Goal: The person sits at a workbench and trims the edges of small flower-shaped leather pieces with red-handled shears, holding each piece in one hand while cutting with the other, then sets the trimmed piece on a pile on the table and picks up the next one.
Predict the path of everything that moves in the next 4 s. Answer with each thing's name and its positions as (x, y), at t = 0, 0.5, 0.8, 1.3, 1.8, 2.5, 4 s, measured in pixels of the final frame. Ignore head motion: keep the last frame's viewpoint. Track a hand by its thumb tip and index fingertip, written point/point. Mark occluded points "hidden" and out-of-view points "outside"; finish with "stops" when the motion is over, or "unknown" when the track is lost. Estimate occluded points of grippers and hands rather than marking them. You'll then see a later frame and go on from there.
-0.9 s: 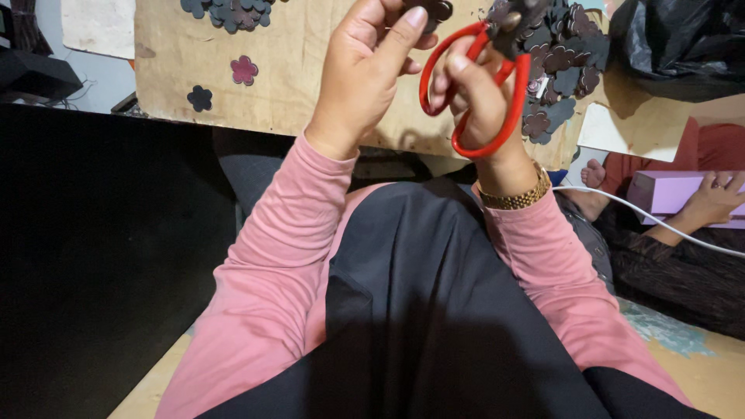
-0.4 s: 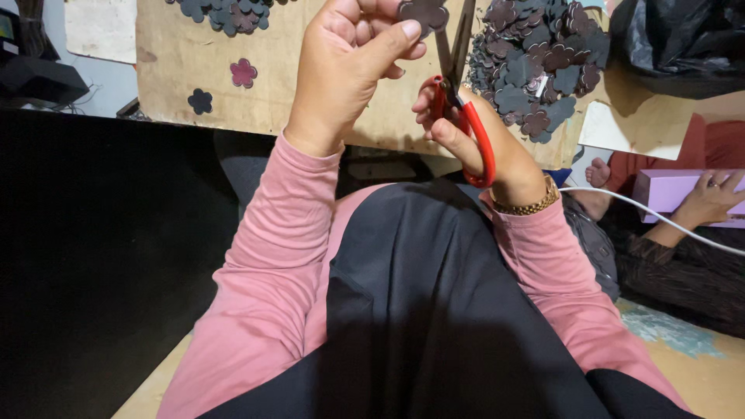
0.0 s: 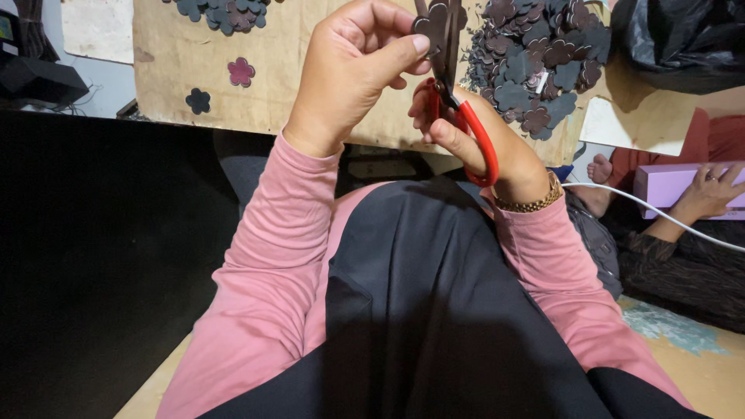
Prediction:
red-handled shears: (452, 99) (450, 101) (446, 98) (445, 96) (450, 94) (449, 94) (501, 46)
dark brown leather flower: (440, 23) (448, 28) (446, 27) (434, 16) (444, 27) (438, 26) (418, 10)
left hand: (417, 40)/(415, 31) (425, 45)/(420, 37) (426, 41)/(421, 29) (419, 31)/(409, 22) (426, 45)/(415, 38) (427, 41)/(419, 28) (413, 23)/(417, 4)
right hand: (433, 129)/(415, 104) (434, 128)/(408, 103) (433, 123)/(420, 120) (420, 126)/(414, 94) (431, 120)/(419, 98) (435, 123)/(419, 94) (471, 43)/(467, 50)

